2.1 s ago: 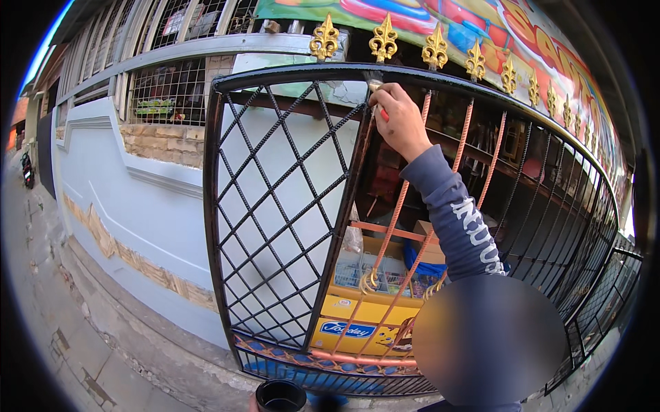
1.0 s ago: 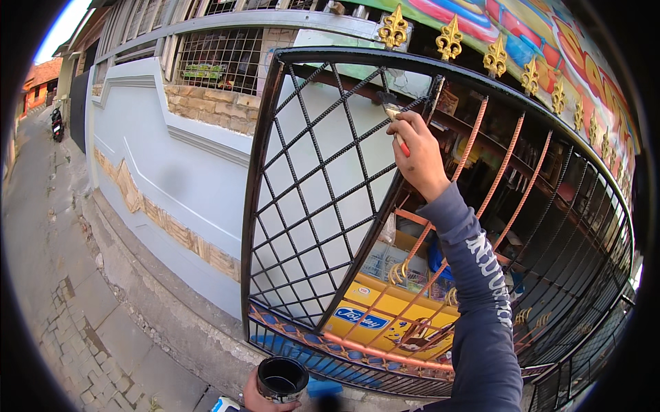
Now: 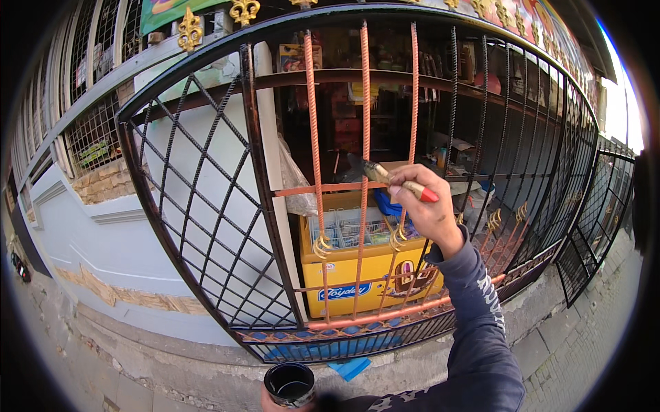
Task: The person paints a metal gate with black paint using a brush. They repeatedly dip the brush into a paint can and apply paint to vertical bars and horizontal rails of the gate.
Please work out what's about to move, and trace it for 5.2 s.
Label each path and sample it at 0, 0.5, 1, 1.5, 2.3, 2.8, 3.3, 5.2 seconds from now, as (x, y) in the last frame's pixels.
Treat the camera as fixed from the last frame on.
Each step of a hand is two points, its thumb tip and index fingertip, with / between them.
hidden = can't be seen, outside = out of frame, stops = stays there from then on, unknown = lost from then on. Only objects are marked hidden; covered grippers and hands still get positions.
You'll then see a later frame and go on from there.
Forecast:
red-tipped wooden paintbrush: (398, 181) (452, 40) (450, 43) (445, 52) (434, 51) (432, 47) (432, 49) (438, 78)
can of black paint: (290, 386) (316, 378) (330, 381) (339, 378) (344, 377) hidden hidden (358, 387)
left hand: (310, 400)/(285, 377) (344, 393)/(320, 371) (362, 391)/(329, 372) (370, 388)/(337, 369) (378, 388)/(342, 369) unknown
right hand: (394, 189)/(394, 181) (448, 34)/(445, 33) (449, 38)/(444, 34) (444, 50)/(438, 44) (440, 48)/(437, 44) (439, 39)/(433, 38) (437, 44)/(432, 42) (440, 73)/(436, 69)

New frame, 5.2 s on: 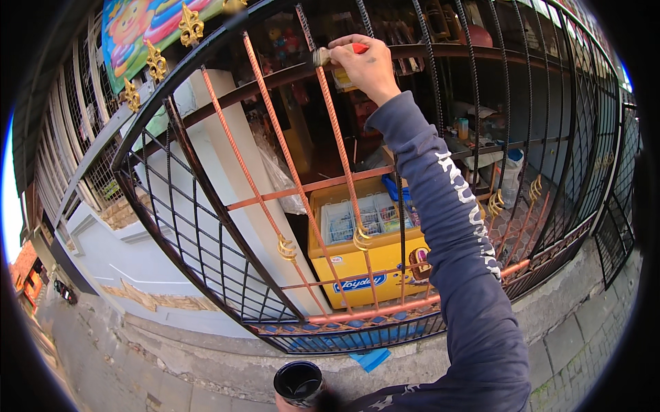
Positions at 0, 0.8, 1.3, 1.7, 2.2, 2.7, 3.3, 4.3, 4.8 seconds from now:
red-tipped wooden paintbrush: (336, 54) (357, 36) (371, 24) (345, 58) (349, 62) (351, 64) (343, 88) (352, 91) (356, 102)

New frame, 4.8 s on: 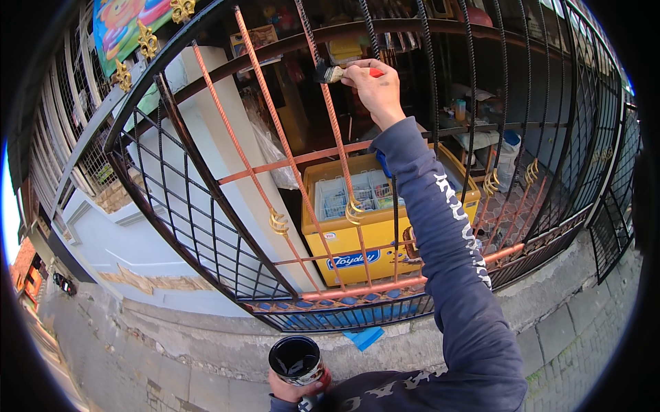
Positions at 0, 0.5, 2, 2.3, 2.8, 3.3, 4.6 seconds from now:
red-tipped wooden paintbrush: (349, 73) (316, 198) (210, 312) (209, 310) (216, 319) (207, 320) (300, 21)
can of black paint: (297, 363) (292, 332) (233, 330) (232, 329) (229, 332) (228, 332) (268, 343)
left hand: (323, 382)/(293, 350) (311, 357)/(273, 317) (244, 347)/(210, 317) (244, 347)/(211, 316) (240, 348)/(209, 317) (239, 348)/(207, 317) (286, 354)/(253, 329)
right hand: (350, 67)/(348, 66) (332, 188)/(331, 174) (211, 317)/(208, 309) (210, 315)/(208, 306) (223, 330)/(215, 326) (209, 325)/(207, 320) (306, 34)/(297, 28)

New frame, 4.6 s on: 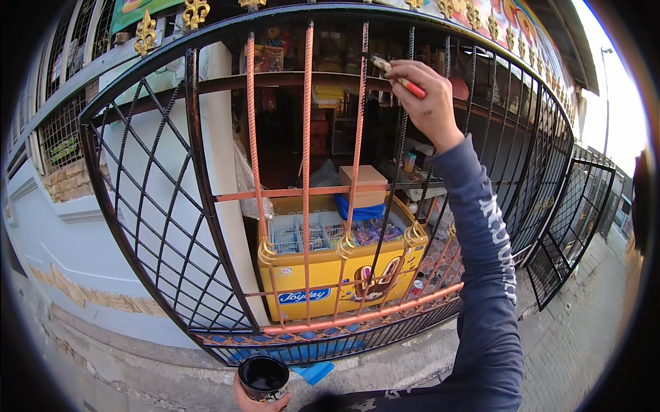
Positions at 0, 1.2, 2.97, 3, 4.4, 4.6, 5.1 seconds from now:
red-tipped wooden paintbrush: (395, 74) (382, 29) (396, 23) (392, 20) (382, 45) (385, 45) (384, 56)
left hand: (286, 388)/(243, 365) (297, 384)/(254, 365) (287, 399)/(252, 382) (286, 398)/(252, 381) (280, 394)/(248, 378) stops
right hand: (395, 87)/(391, 78) (388, 34)/(378, 28) (387, 18)/(392, 16) (385, 19)/(391, 16) (377, 42)/(383, 35) (378, 45)/(384, 39) (378, 56)/(384, 49)

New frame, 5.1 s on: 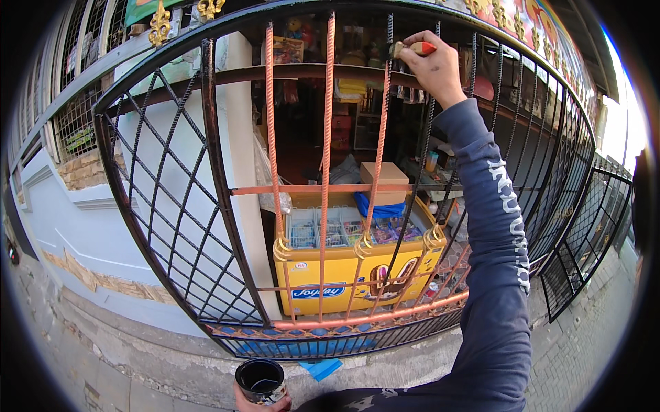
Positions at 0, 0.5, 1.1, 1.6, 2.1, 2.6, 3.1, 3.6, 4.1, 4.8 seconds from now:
red-tipped wooden paintbrush: (409, 49) (406, 62) (417, 52) (409, 37) (414, 40) (413, 78) (404, 74) (403, 79) (405, 73) (404, 89)
can of black paint: (261, 383) (261, 383) (261, 380) (266, 380) (267, 382) (269, 380) (270, 380) (270, 379) (268, 377) (274, 367)
left hand: (282, 392)/(251, 372) (283, 392)/(251, 372) (281, 391)/(250, 371) (287, 392)/(255, 371) (287, 392)/(256, 372) (292, 392)/(263, 371) (291, 391)/(263, 371) (291, 392)/(259, 369) (290, 393)/(258, 366) (298, 386)/(263, 355)
right hand: (403, 50)/(410, 42) (402, 63)/(409, 55) (419, 50)/(421, 45) (408, 33)/(411, 31) (407, 35)/(414, 34) (414, 76)/(418, 71) (399, 76)/(406, 66) (399, 84)/(405, 75) (403, 73)/(408, 64) (404, 92)/(407, 82)

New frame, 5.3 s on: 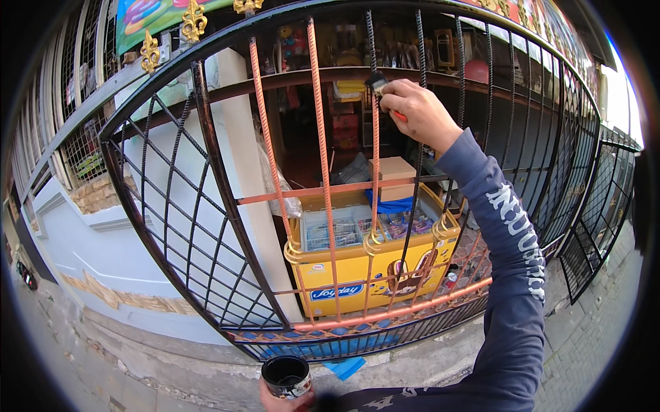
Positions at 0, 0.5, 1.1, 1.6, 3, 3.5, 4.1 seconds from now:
red-tipped wooden paintbrush: (387, 98) (389, 95) (391, 105) (404, 89) (396, 124) (406, 126) (394, 133)
can of black paint: (287, 378) (295, 377) (302, 378) (314, 386) (307, 388) (310, 388) (317, 385)
left hand: (306, 389)/(278, 368) (314, 388)/(284, 366) (322, 388)/(291, 369) (334, 394)/(305, 376) (330, 399)/(305, 380) (334, 399)/(304, 379) (337, 395)/(316, 377)
right hand: (391, 111)/(382, 104) (397, 105)/(389, 99) (401, 111)/(396, 106) (404, 95)/(403, 89) (391, 132)/(393, 126) (402, 129)/(404, 124) (395, 135)/(394, 132)

